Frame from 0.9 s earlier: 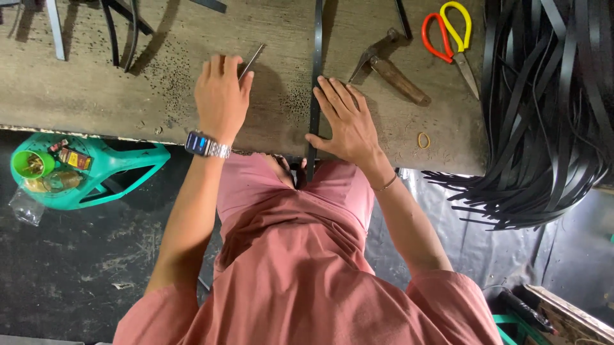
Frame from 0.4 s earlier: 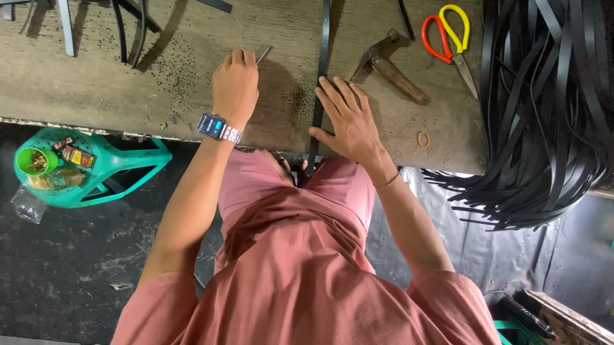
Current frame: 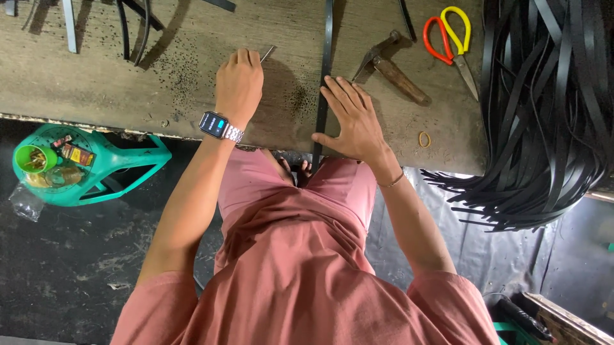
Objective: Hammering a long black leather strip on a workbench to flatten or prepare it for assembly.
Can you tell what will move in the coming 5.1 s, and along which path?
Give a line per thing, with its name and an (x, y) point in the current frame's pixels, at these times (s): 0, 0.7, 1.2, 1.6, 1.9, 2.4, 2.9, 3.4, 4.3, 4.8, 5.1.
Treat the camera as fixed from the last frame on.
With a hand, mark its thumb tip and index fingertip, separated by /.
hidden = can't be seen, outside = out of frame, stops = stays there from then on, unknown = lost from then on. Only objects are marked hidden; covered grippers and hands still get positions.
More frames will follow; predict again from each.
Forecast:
thin metal hole punch: (263, 58) (276, 71) (310, 84) (312, 88) (313, 89) (316, 91) (321, 97) (325, 99) (327, 104) stops
wooden-handled hammer: (390, 71) (390, 71) (390, 71) (390, 71) (390, 71) (390, 71) (390, 71) (393, 75) (361, 112) stops
left hand: (252, 68)/(251, 60) (282, 81)/(281, 75) (319, 87)/(315, 77) (323, 90)/(322, 89) (322, 91)/(321, 91) (323, 94)/(319, 94) (325, 101)/(319, 102) (328, 104)/(322, 105) (334, 110)/(324, 114) stops
right hand: (310, 136)/(322, 87) (311, 128)/(321, 89) (310, 123)/(324, 85) (311, 126)/(323, 85) (312, 126)/(323, 86) (312, 126)/(324, 86) (311, 128)/(323, 88) (393, 90)/(405, 79) (355, 130)/(371, 134) (357, 134)/(371, 136) (360, 132)/(372, 135)

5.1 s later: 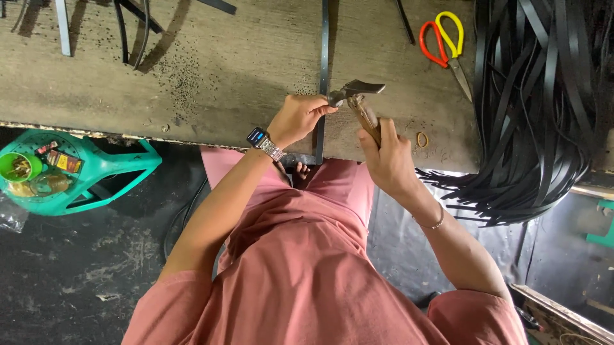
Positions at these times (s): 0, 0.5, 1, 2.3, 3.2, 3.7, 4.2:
thin metal hole punch: (328, 105) (331, 103) (333, 103) (317, 80) (321, 86) (325, 89) (324, 94)
wooden-handled hammer: (365, 114) (374, 111) (416, 112) (407, 94) (407, 94) (403, 94) (419, 103)
left hand: (334, 108)/(323, 117) (335, 108)/(325, 116) (335, 106)/(330, 112) (321, 76)/(323, 81) (327, 85)/(326, 92) (328, 90)/(326, 99) (328, 96)/(325, 102)
right hand: (363, 131)/(374, 134) (370, 130)/(390, 136) (403, 122)/(416, 130) (318, 122)/(329, 100) (317, 121)/(331, 100) (398, 111)/(410, 95) (394, 118)/(413, 120)

